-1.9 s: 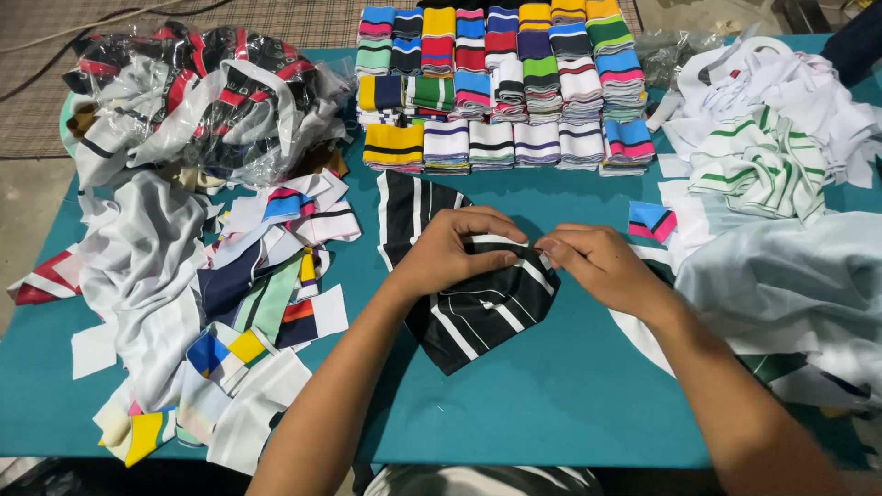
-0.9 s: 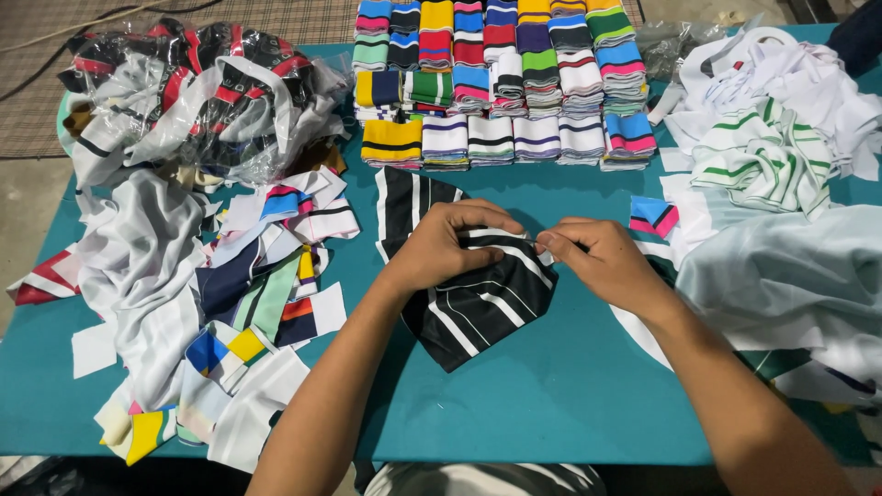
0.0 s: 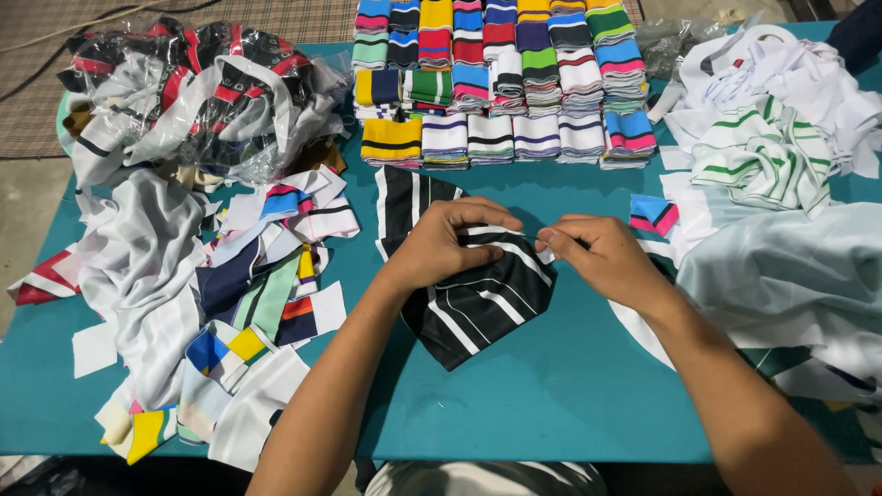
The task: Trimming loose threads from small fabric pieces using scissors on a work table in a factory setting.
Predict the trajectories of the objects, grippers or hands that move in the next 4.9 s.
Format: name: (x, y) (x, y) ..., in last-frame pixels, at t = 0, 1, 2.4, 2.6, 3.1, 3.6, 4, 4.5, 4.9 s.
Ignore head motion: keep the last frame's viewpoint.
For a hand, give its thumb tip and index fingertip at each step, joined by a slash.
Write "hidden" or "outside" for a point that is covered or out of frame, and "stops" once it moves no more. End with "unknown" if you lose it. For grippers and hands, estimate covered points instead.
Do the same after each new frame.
black fabric piece with white stripes: (471, 282) (471, 283) (475, 286) (474, 286) (475, 287) (474, 290) (474, 284) (501, 263) (505, 263)
thread snips with black blades: hidden hidden hidden hidden hidden (557, 233) (613, 215) (716, 185) (667, 187)
narrow white fabric strip: (546, 255) (545, 254) hidden hidden hidden hidden (567, 247) (620, 233) (612, 231)
left hand: (501, 254)/(520, 223) (507, 259)/(526, 228) (511, 265)/(534, 233) (510, 265)/(533, 233) (509, 263)/(532, 232) (519, 272)/(540, 234) (506, 247)/(517, 222) (451, 239)/(415, 245) (449, 225)/(453, 241)
right hand: (540, 220)/(555, 263) (536, 224)/(543, 263) (535, 230)/(537, 263) (536, 229)/(543, 265) (535, 231)/(541, 265) (529, 247)/(525, 236) (568, 224)/(567, 225) (672, 206)/(671, 223) (642, 183)/(639, 201)

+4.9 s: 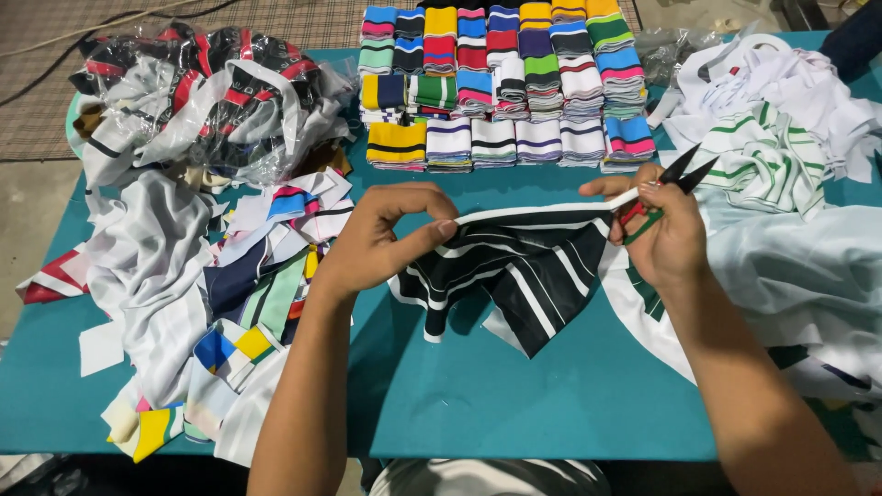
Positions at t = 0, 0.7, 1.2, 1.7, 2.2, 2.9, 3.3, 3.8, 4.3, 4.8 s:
black fabric piece with white stripes: (510, 262) (556, 256) (537, 272) (526, 276) (487, 260) (493, 329) (494, 316) stops
thread snips with black blades: (667, 189) (683, 196) (682, 183) (608, 208) (613, 214) (566, 245) (569, 230) (570, 224) (571, 215) hidden
narrow white fabric strip: (616, 227) (546, 216) (546, 216) (546, 216) (546, 216) (546, 216) (546, 216) (546, 216) (546, 216) (553, 221)
left hand: (457, 224)/(461, 239) (510, 255)/(507, 243) (494, 257)/(462, 281) (482, 243)/(499, 255) (432, 198)/(438, 178) (502, 312)/(478, 315) (525, 275)/(533, 253) (507, 259)/(534, 218) (530, 256)/(530, 265) (491, 242)/(525, 239)
right hand: (642, 185)/(639, 203) (630, 177)/(645, 169) (629, 168)/(634, 174) (582, 206)/(584, 195) (584, 240)/(578, 234) (544, 260)/(535, 245) (540, 238)/(534, 230) (543, 230)/(541, 223) (556, 224)/(544, 215) (576, 211)/(561, 232)

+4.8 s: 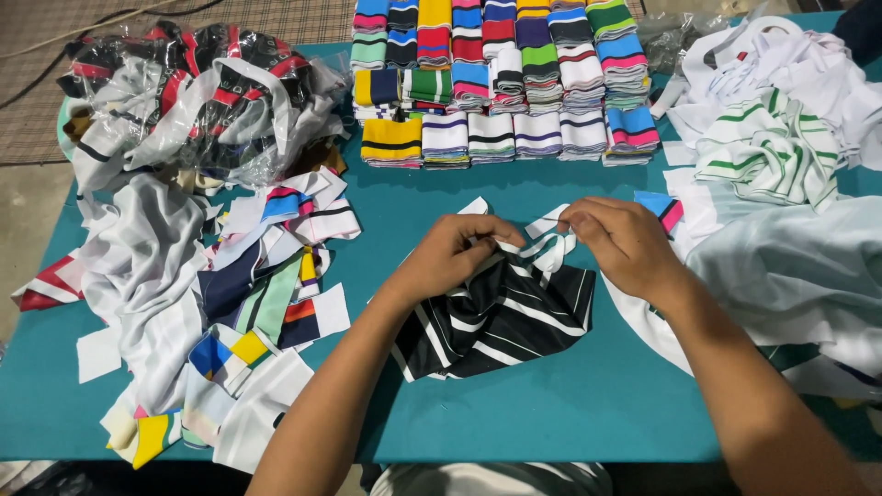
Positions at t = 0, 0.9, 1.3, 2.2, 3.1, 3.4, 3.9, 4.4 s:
left hand: (489, 242)/(524, 238) (513, 262)/(529, 235) (514, 274)/(533, 240) (511, 283)/(537, 243) (516, 290)/(545, 250) (515, 289)/(545, 247) stops
right hand: (576, 208)/(562, 229) (548, 226)/(544, 246) (544, 231)/(550, 263) (539, 242)/(539, 254) (532, 258)/(550, 236) (534, 256)/(554, 235) (532, 257)/(548, 232) (531, 261)/(544, 231)

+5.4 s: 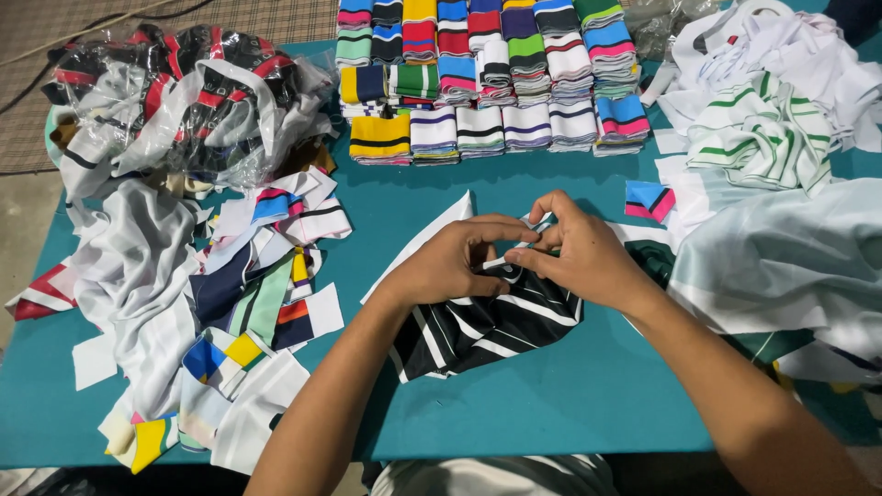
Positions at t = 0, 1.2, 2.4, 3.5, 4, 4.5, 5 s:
black fabric piece with white stripes: (488, 311) (488, 310) (506, 277) (443, 255) (452, 272) (482, 272) (504, 277)
thread snips with black blades: hidden (552, 233) (571, 224) (565, 243) (596, 224) (563, 227) (587, 240)
left hand: (505, 286)/(536, 235) (516, 283)/(535, 220) (470, 197)/(457, 212) (410, 174)/(402, 163) (465, 206)/(461, 165) (500, 221)/(456, 191) (510, 269)/(504, 253)
right hand: (514, 257)/(533, 223) (520, 249)/(519, 227) (530, 239)/(528, 232) (531, 254)/(536, 266) (558, 199)/(557, 189) (517, 230)/(518, 219) (534, 258)/(533, 167)

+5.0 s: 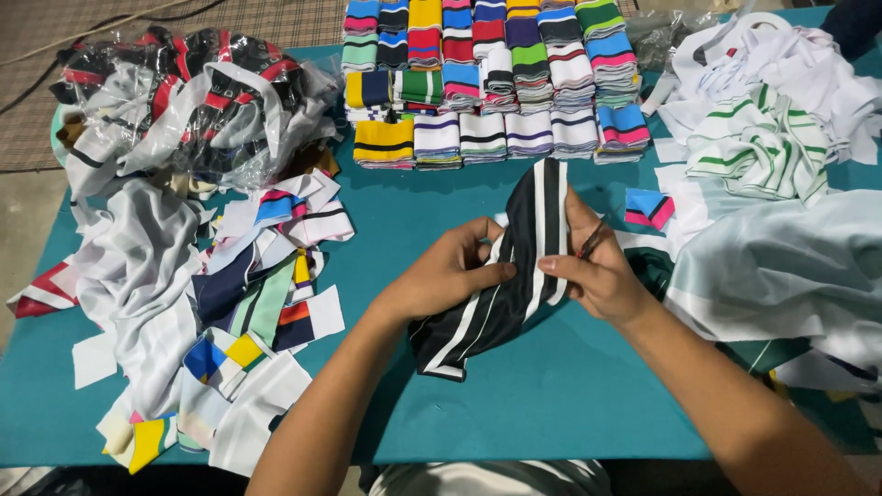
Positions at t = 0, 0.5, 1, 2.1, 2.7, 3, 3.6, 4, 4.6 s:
black fabric piece with white stripes: (507, 280) (503, 288) (495, 289) (474, 304) (474, 302) (476, 303) (484, 298) (491, 295) (491, 292)
thread snips with black blades: (590, 244) (572, 254) (571, 249) (543, 272) (553, 250) (543, 263) (566, 235) (566, 241) (548, 240)
left hand: (513, 272)/(507, 256) (519, 230)/(516, 257) (498, 218)/(490, 215) (509, 262)/(483, 267) (498, 228)/(477, 287) (499, 248)/(498, 249) (518, 259)/(494, 243) (508, 236)/(497, 261) (505, 216)/(485, 194)
right hand: (537, 261)/(537, 172) (532, 288)/(508, 197) (540, 268)/(533, 179) (508, 295)/(483, 257) (514, 277)/(486, 220) (507, 283)/(502, 205) (532, 239)/(529, 232) (523, 242)/(516, 212) (509, 263)/(500, 259)

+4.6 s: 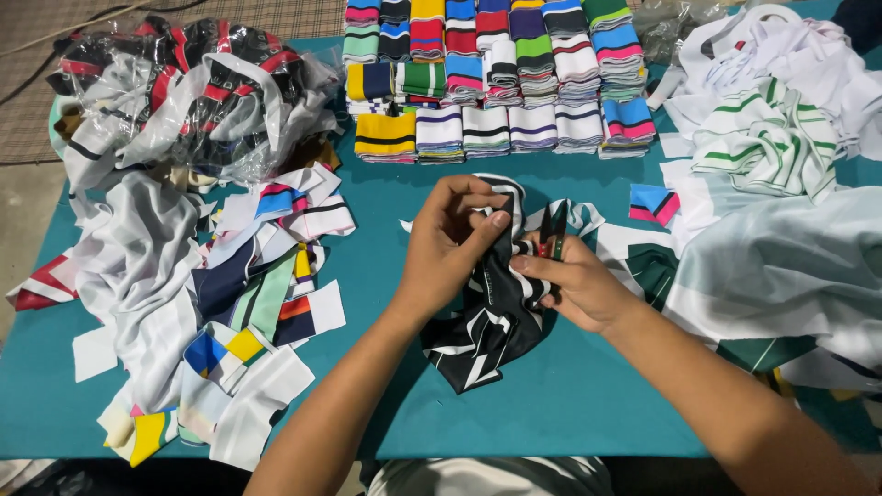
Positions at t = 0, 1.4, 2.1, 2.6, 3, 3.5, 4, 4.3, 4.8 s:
black fabric piece with white stripes: (493, 289) (485, 279) (469, 280) (469, 276) (472, 276) (469, 262) stops
thread snips with black blades: (551, 237) (557, 233) (539, 221) (519, 232) (517, 230) (517, 230) (513, 231) (515, 231) (514, 241)
left hand: (508, 213)/(488, 190) (471, 209)/(449, 169) (467, 199)/(451, 141) (473, 203)/(459, 149) (484, 206)/(455, 141) (481, 208)/(421, 137) (484, 214)/(416, 135) (495, 224)/(425, 131) (495, 223)/(423, 129)
right hand: (512, 260)/(502, 256) (516, 243)/(519, 235) (549, 224)/(524, 225) (538, 231)/(509, 246) (536, 233)/(506, 244) (533, 228)/(513, 267) (528, 228)/(524, 272) (530, 225)/(526, 269) (524, 234)/(510, 251)

